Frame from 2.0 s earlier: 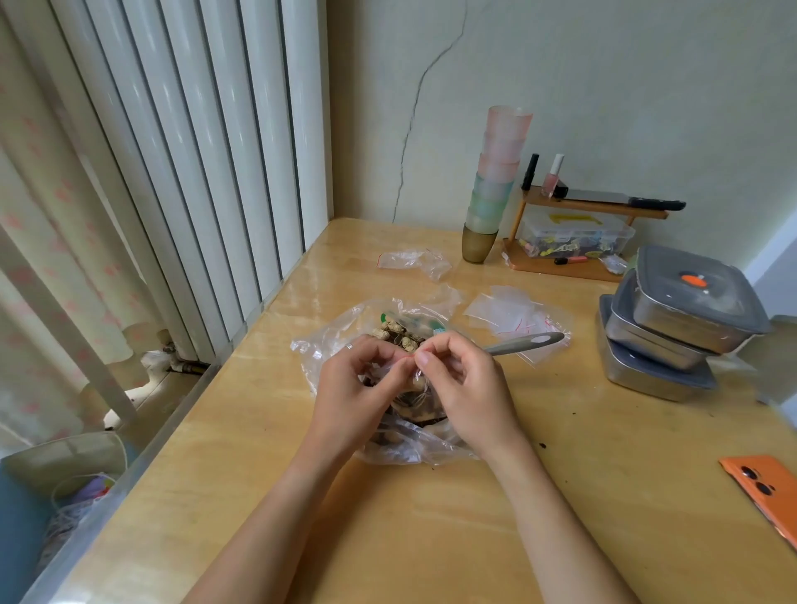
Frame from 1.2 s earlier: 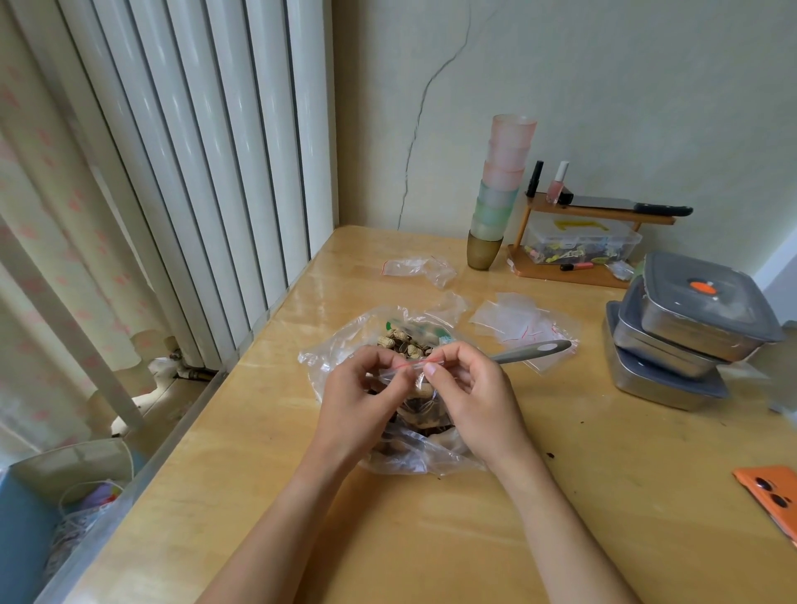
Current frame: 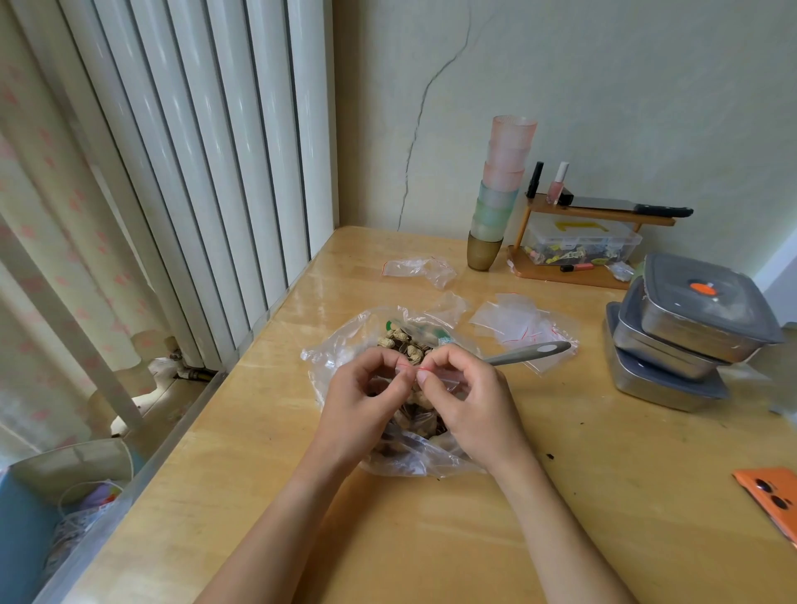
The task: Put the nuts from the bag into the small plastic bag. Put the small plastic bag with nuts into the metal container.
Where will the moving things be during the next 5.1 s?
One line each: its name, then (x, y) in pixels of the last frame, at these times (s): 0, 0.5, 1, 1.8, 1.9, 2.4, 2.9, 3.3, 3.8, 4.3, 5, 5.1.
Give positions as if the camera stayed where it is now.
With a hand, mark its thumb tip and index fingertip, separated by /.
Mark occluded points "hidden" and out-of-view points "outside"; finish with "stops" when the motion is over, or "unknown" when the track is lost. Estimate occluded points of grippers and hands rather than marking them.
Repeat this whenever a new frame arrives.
small zip bag of nuts: (418, 401) (418, 400) (419, 397) (420, 397) (418, 397) (428, 400) (591, 415) (572, 407) (518, 408) (414, 462) (417, 488) (415, 492)
large metal container: (697, 325) (697, 325) (697, 325) (697, 325) (697, 325) (697, 325) (697, 325) (690, 321) (711, 340) (554, 517) (534, 533) (534, 533)
large translucent lid with orange valve: (707, 293) (707, 293) (707, 293) (707, 293) (707, 293) (707, 293) (707, 293) (698, 290) (699, 292) (549, 475) (532, 490) (532, 491)
left hand: (411, 372)/(410, 379) (412, 370)/(410, 375) (406, 364)/(405, 368) (402, 357)/(414, 369) (414, 365)/(421, 368) (430, 355)/(421, 375) (608, 353)/(617, 357) (594, 361)/(596, 369) (543, 363)/(554, 374) (446, 413)/(457, 430) (484, 458)/(472, 428) (482, 458)/(470, 431)
right hand: (422, 375)/(423, 380) (426, 367)/(426, 373) (435, 366)/(434, 370) (437, 361)/(438, 370) (437, 361)/(438, 370) (437, 358)/(437, 363) (755, 299)/(763, 284) (726, 307)/(752, 334) outside/(792, 313) (596, 435)/(588, 426) (572, 423)/(597, 433) (572, 422)/(603, 428)

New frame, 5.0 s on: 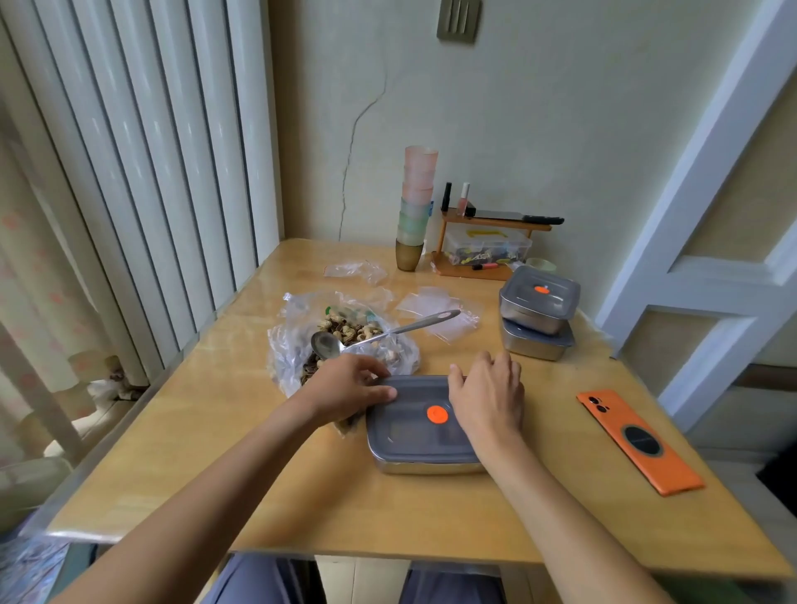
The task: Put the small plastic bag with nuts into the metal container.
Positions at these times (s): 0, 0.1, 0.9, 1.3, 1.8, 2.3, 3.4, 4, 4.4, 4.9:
small zip bag of nuts: (347, 421) (346, 423) (341, 394) (413, 417) (413, 432) (398, 431) stops
large translucent lid with orange valve: (436, 417) (436, 418) (449, 381) (499, 366) (503, 363) (506, 357) (482, 356) (486, 357) (483, 371) (481, 358)
left hand: (394, 389)/(388, 373) (394, 390)/(387, 375) (369, 342)/(367, 364) (429, 395)/(427, 386) (419, 447)/(422, 395) (417, 431)/(388, 391) (411, 377)/(393, 365) (380, 350)/(378, 357) (380, 350)/(378, 358) (358, 339)/(364, 341)
right hand: (460, 363)/(479, 371) (459, 362)/(483, 368) (486, 324)/(494, 358) (532, 352)/(527, 372) (554, 360)/(556, 378) (556, 361)/(548, 376) (506, 343)/(515, 345) (538, 356)/(528, 352) (525, 365)/(516, 366) (441, 279)/(430, 285)

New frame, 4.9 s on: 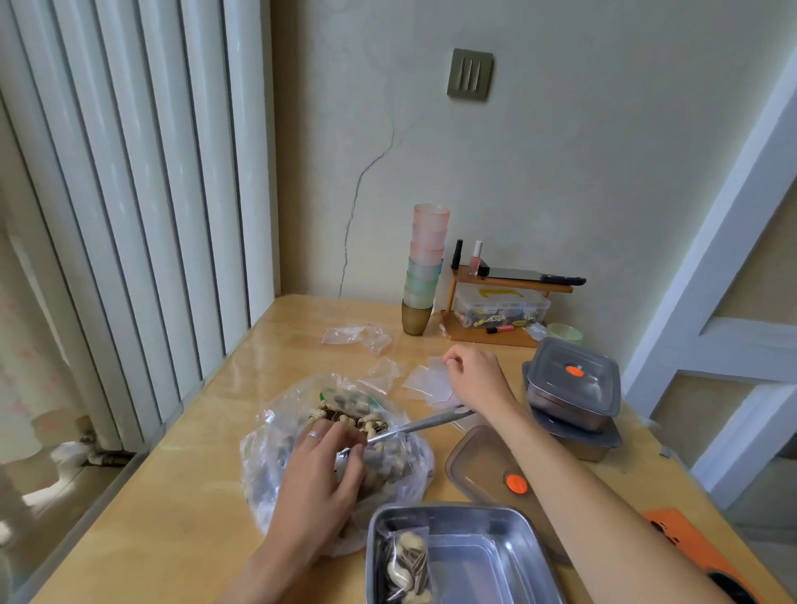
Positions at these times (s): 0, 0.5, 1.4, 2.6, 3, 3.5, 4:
small clear zip bag: (436, 380) (435, 387) (405, 377) (353, 416) stops
left hand: (359, 448)/(366, 452) (352, 447)/(361, 455) (356, 421)/(350, 386) (356, 406)/(350, 397) (353, 407)/(353, 391) (346, 398)/(352, 384) (350, 402)/(353, 384)
right hand: (457, 359)/(445, 364) (465, 382)/(452, 389) (427, 364)/(431, 379) (358, 412)/(365, 426) (378, 419)/(372, 430) (372, 390)/(362, 393) (355, 423)/(363, 426)

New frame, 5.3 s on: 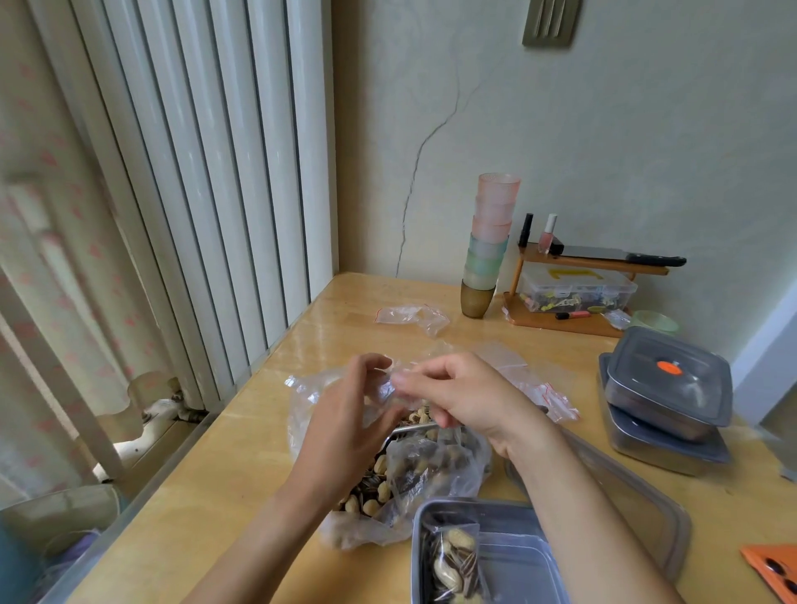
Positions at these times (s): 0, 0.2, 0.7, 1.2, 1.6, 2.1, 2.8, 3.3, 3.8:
small clear zip bag: (389, 392) (391, 390) (380, 389) (383, 403) (376, 418) (358, 408) (330, 386) (347, 351) hidden
metal spoon: (423, 427) (423, 427) (423, 427) (423, 427) (423, 427) (440, 424) (423, 401) (451, 394) (381, 367)
large plastic bag of nuts: (390, 463) (390, 463) (390, 463) (390, 463) (390, 463) (390, 463) (378, 463) (372, 450) (369, 463)
left hand: (409, 407)/(388, 368) (407, 409)/(391, 369) (398, 398)/(381, 368) (404, 432)/(397, 390) (412, 456)/(402, 383) (390, 419)/(370, 402) (341, 396)/(334, 382) (352, 368)/(346, 356) (367, 426)/(378, 388)
right hand: (391, 376)/(397, 396) (398, 381)/(406, 379) (395, 376)/(395, 387) (404, 418)/(382, 375) (429, 414)/(369, 392) (504, 426)/(512, 420) (447, 360)/(435, 385) (472, 346)/(471, 385) (388, 357)/(390, 371)

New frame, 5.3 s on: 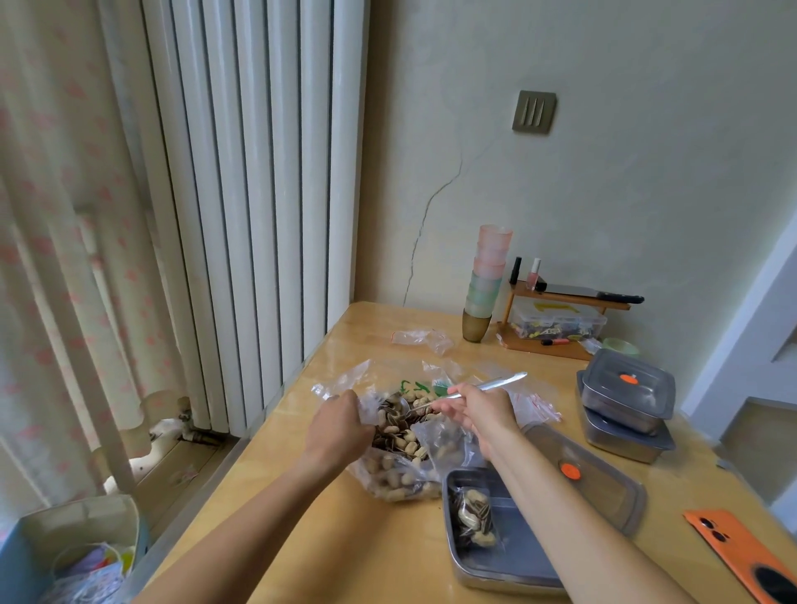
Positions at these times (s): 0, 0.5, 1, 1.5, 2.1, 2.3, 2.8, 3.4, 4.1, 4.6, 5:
small clear zip bag: (369, 410) (402, 415) (413, 408) (414, 408) (409, 400) (409, 398) (404, 401) (395, 407) (385, 362) (400, 363) (388, 392)
metal spoon: (448, 397) (482, 388) (474, 367) (470, 363) (443, 349) (442, 347) (447, 344) (457, 349) (465, 368) (452, 388) (468, 387)
left hand: (358, 426)/(358, 411) (399, 426)/(391, 412) (423, 419)/(407, 405) (429, 414)/(407, 405) (434, 402)/(412, 391) (435, 396)/(412, 382) (434, 403)/(408, 378) (411, 393)/(388, 371) (376, 365)/(368, 332) (397, 371)/(387, 330) (386, 396)/(375, 362)
right hand: (458, 394)/(451, 396) (511, 374)/(494, 381) (493, 343)/(477, 361) (485, 335)/(472, 355) (446, 336)/(440, 344) (448, 329)/(441, 336) (459, 327)/(453, 335) (468, 332)/(460, 348) (455, 358)/(451, 382) (447, 381)/(443, 390) (481, 378)/(469, 390)

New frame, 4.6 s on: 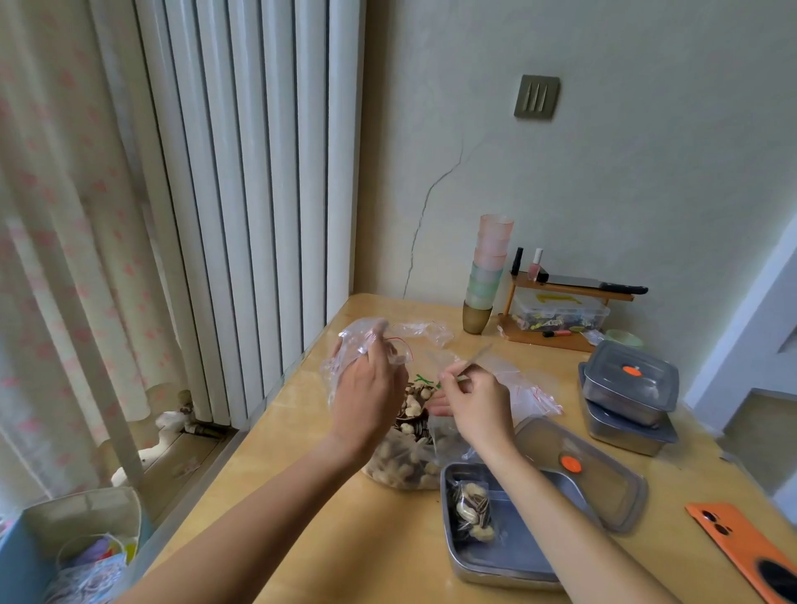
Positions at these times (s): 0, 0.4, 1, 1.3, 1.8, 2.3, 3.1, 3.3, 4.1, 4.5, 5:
small clear zip bag: (397, 356) (386, 385) (399, 347) (402, 362) (403, 399) (408, 403) (400, 407) (389, 392) (396, 402) (375, 368) (376, 382)
metal spoon: (451, 381) (468, 380) (429, 376) (453, 384) (485, 376) (462, 356) (432, 358) (451, 358) (460, 393) (426, 384) (468, 388)
left hand: (394, 364)/(384, 322) (384, 389)/(372, 355) (389, 356)/(380, 312) (391, 370)/(384, 321) (390, 403)/(394, 356) (415, 406)/(390, 358) (408, 399)/(382, 361) (393, 387)/(385, 365) (403, 408)/(387, 367) (372, 374)/(377, 365) (377, 387)/(365, 366)
right hand: (446, 374)/(441, 383) (481, 371)/(468, 382) (426, 366)/(430, 397) (448, 380)/(439, 391) (509, 359)/(494, 373) (473, 333)/(463, 355) (440, 341)/(435, 358) (460, 336)/(456, 358) (473, 374)/(460, 390) (426, 367)/(425, 390) (483, 362)/(471, 383)

